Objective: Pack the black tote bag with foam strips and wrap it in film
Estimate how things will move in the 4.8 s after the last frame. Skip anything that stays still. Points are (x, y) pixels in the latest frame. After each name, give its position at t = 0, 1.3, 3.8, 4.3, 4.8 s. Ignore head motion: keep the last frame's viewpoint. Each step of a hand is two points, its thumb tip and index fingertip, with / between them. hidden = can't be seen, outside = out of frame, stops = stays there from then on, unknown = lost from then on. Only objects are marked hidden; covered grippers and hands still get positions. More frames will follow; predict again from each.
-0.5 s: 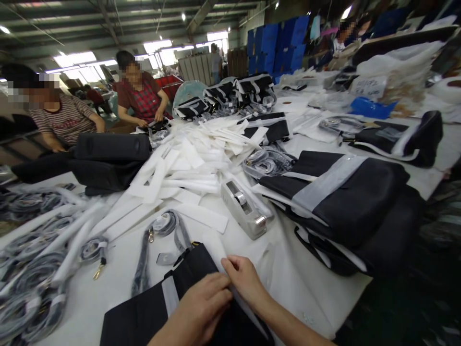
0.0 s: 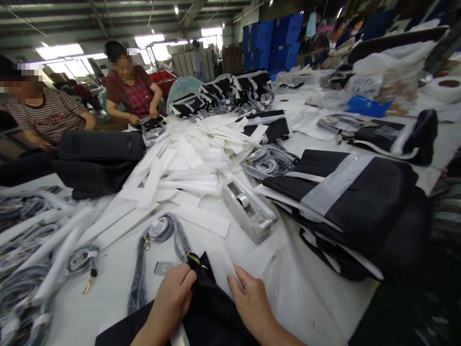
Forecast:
black tote bag: (191, 322) (190, 318) hidden outside outside
white foam strip: (225, 272) (221, 275) hidden (234, 301) (234, 301)
left hand: (190, 278)/(196, 284) (205, 287)/(208, 268) unknown
right hand: (229, 273)/(228, 283) (223, 281)/(223, 291) unknown

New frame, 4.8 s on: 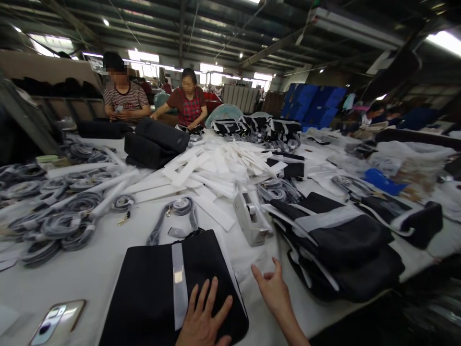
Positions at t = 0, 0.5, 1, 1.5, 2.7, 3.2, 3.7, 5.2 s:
translucent film strip: (254, 266) (270, 264) (256, 266) (239, 263) (212, 257) (202, 281) (200, 284) (192, 292)
left hand: (224, 330)/(232, 296) (223, 333)/(232, 297) (223, 328)/(233, 297) (225, 334)/(225, 288) (227, 335)/(229, 297) (223, 331)/(221, 287) unknown
right hand: (254, 265)/(273, 256) (308, 259)/(299, 248) (263, 276)/(256, 287) (245, 250)/(248, 253) (192, 255)/(214, 278) (147, 285)/(162, 301) (148, 287)/(166, 305) (232, 285)/(230, 277)

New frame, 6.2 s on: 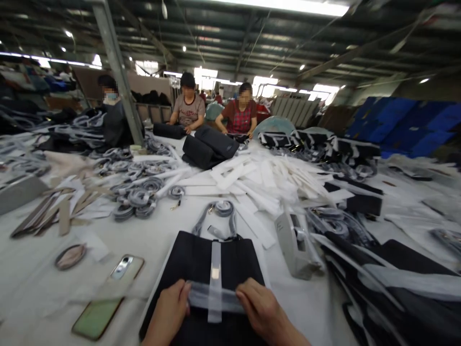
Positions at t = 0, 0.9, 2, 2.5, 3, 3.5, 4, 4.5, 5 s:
translucent film strip: (215, 298) (192, 295) (184, 295) (180, 296) (132, 282) (174, 294) (193, 296) (207, 300) (209, 302)
left hand: (189, 286)/(188, 306) (178, 283)/(179, 286) (142, 284)/(144, 286) (111, 257)/(116, 253) (47, 237)/(59, 233) (32, 251)/(77, 240) (129, 264)/(136, 257) (192, 304)/(207, 279) (206, 306)/(214, 280)
right hand: (242, 298)/(236, 304) (206, 297)/(196, 294) (191, 311)/(178, 294) (192, 307)/(179, 293) unknown

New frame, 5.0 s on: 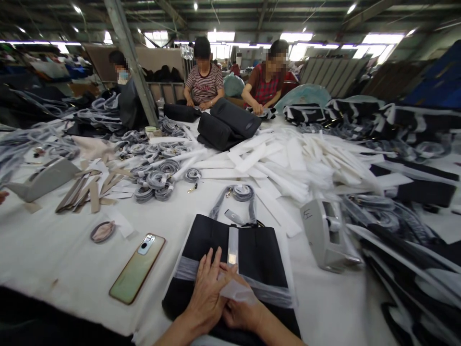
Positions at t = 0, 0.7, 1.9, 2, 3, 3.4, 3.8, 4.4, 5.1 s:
left hand: (228, 286)/(235, 264) (228, 284)/(243, 267) (230, 302)/(244, 283) (229, 301)/(245, 285) (229, 300)/(249, 287) (229, 300)/(249, 287) (239, 313)/(250, 292) (235, 307)/(248, 288) (253, 329)/(262, 295)
right hand: (219, 302)/(208, 279) (260, 292)/(255, 276) (268, 288)/(264, 295) (267, 290)/(263, 290) (279, 291)/(279, 287) (263, 294)/(261, 299) (273, 296)/(265, 297) (248, 331)/(240, 299) (270, 327)/(259, 294)

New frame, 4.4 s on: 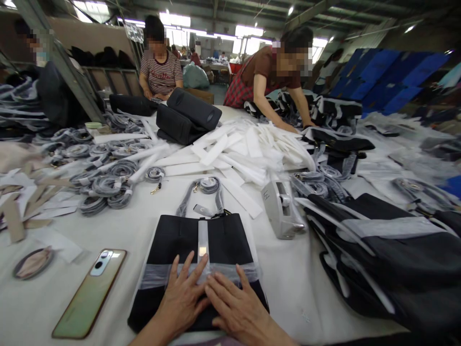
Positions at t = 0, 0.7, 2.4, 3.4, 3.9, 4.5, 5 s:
piece of clear tape: hidden hidden (295, 213) (305, 246) (301, 253) (240, 271) (236, 270)
left hand: (209, 294)/(219, 273) (226, 308)/(231, 276) unknown
right hand: (218, 312)/(210, 286) (240, 300)/(228, 275) (298, 212)/(298, 221) (306, 242)/(300, 252) (299, 256)/(299, 266) (241, 272)/(248, 283) (237, 269)/(247, 275)

